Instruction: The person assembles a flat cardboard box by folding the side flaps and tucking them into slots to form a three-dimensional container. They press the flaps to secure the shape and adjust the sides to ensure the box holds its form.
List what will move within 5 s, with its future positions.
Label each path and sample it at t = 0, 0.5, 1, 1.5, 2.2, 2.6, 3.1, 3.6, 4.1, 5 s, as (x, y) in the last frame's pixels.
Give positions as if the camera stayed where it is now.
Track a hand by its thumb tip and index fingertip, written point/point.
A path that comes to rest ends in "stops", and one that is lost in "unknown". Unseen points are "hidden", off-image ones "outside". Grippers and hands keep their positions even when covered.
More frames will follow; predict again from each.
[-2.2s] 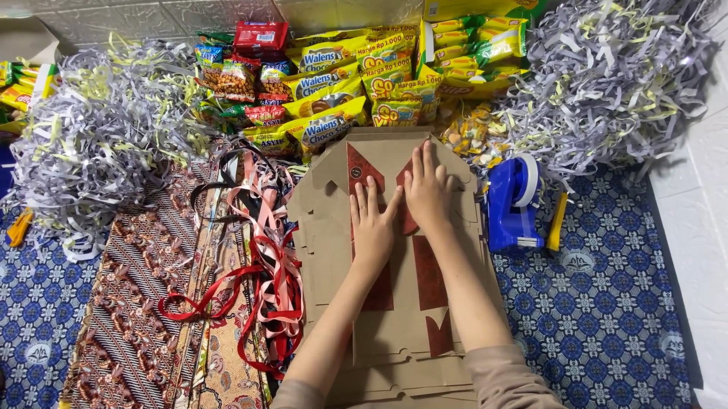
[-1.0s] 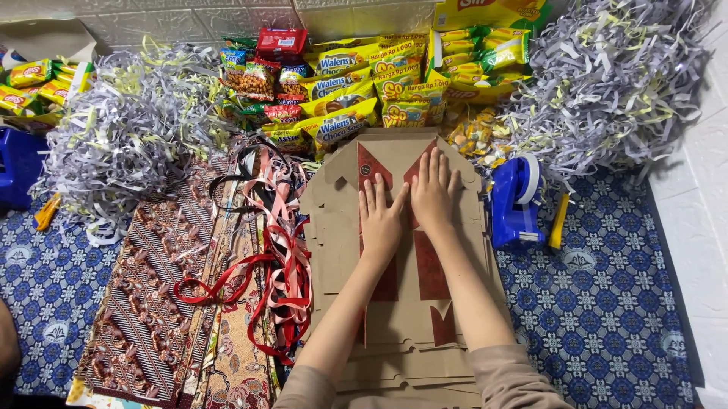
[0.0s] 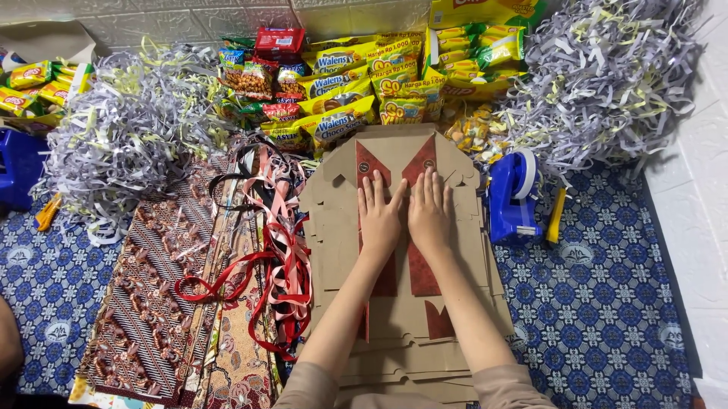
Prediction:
left hand: (396, 200)/(405, 181) (396, 200)/(405, 181) (397, 202)/(405, 181) (394, 202)/(405, 181) (378, 215)/(370, 180) (375, 212)/(362, 182) (374, 206)/(359, 178) (368, 208)/(347, 179) (360, 210)/(335, 179) (357, 210)/(341, 197)
right hand: (411, 197)/(420, 174) (412, 198)/(420, 175) (410, 209)/(418, 186) (409, 217)/(417, 192) (410, 217)/(418, 197) (412, 217)/(436, 187) (412, 217)/(439, 185) (421, 219)/(450, 187) (423, 223)/(453, 182) (437, 215)/(447, 196)

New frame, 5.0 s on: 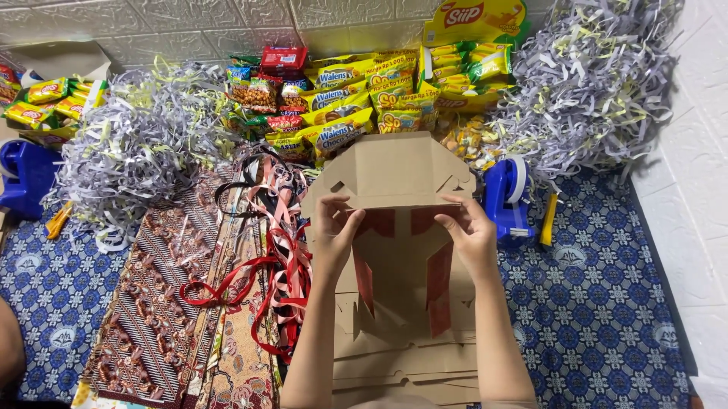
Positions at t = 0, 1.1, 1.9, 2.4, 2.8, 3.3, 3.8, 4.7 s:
brown cardboard box blank with red flaps: (400, 241) (396, 226) stops
left hand: (359, 211)/(344, 200) (381, 212)/(369, 186) (393, 215)/(375, 191) stops
right hand: (435, 215)/(443, 197) (418, 181)/(431, 167) (403, 212)/(413, 189) (405, 229)/(413, 206) (406, 240)/(413, 216) stops

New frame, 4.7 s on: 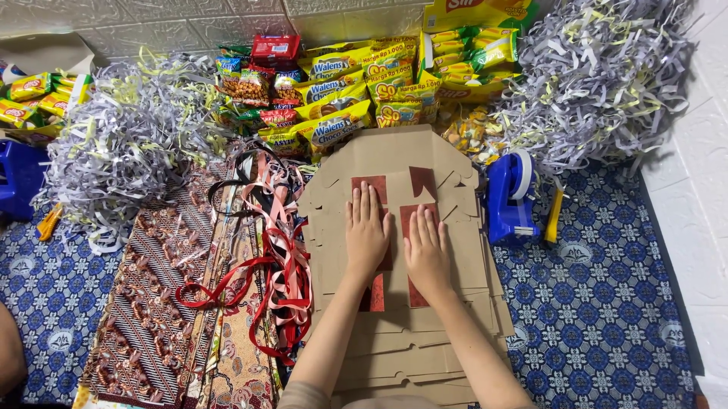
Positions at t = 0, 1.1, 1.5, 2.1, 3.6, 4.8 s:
left hand: (390, 214)/(372, 189) (380, 214)/(372, 191) (357, 223)/(366, 204) (395, 233)/(381, 207) stops
right hand: (405, 239)/(412, 214) (405, 239)/(411, 215) (408, 225)/(415, 201) (406, 219)/(413, 195) (408, 244)/(410, 219) (408, 244)/(410, 220)

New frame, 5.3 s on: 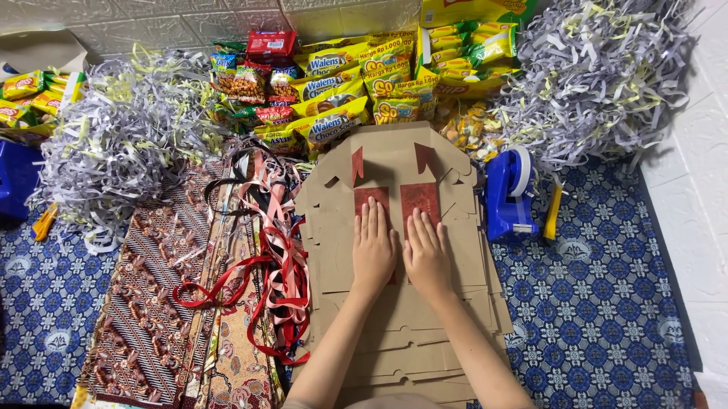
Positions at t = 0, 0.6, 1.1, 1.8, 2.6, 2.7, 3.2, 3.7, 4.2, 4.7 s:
left hand: (393, 231)/(380, 205) (393, 231)/(380, 206) (392, 231)/(380, 206) (408, 236)/(379, 205) (401, 235)/(380, 207) stops
right hand: (407, 242)/(407, 217) (406, 242)/(408, 217) (406, 244)/(407, 218) (398, 312)/(406, 276) (396, 225)/(405, 200) (394, 226)/(404, 200) (399, 229)/(406, 205) (400, 248)/(404, 223) stops

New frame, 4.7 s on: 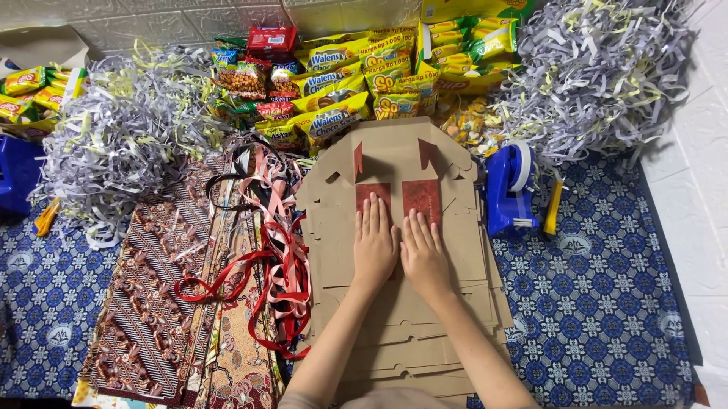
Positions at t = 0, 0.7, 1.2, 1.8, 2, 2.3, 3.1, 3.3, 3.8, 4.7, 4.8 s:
left hand: (395, 228)/(382, 202) (400, 262)/(392, 232) (405, 283)/(395, 250) (400, 316)/(396, 278) (391, 282)/(396, 266) (352, 239)/(358, 230) (369, 233)/(359, 203) (363, 224)/(359, 213) (349, 222)/(349, 216) stops

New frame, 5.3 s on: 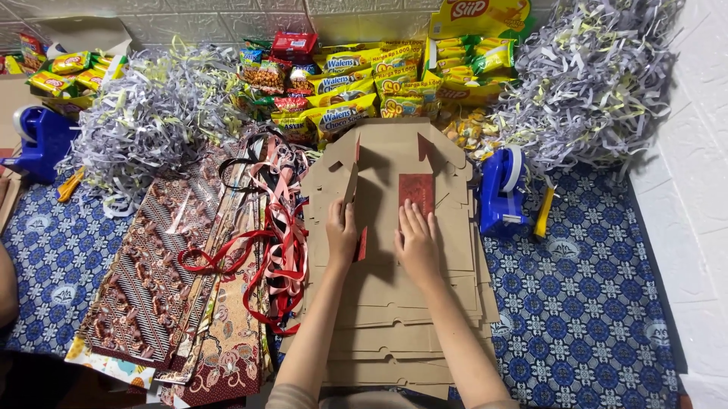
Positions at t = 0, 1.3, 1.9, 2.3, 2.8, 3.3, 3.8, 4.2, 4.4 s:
left hand: (347, 205)/(352, 202) (349, 200)/(352, 200) (347, 204)/(349, 198) (353, 218)/(348, 194) (347, 209)/(354, 200) (348, 208)/(357, 223) (354, 207)/(363, 212) (358, 210)/(365, 202) (358, 211)/(366, 201)
right hand: (396, 232)/(400, 208) (396, 225)/(398, 201) (399, 224)/(398, 200) (407, 236)/(406, 215) (359, 257)/(371, 239) (354, 225)/(367, 241) (360, 229)/(363, 216) stops

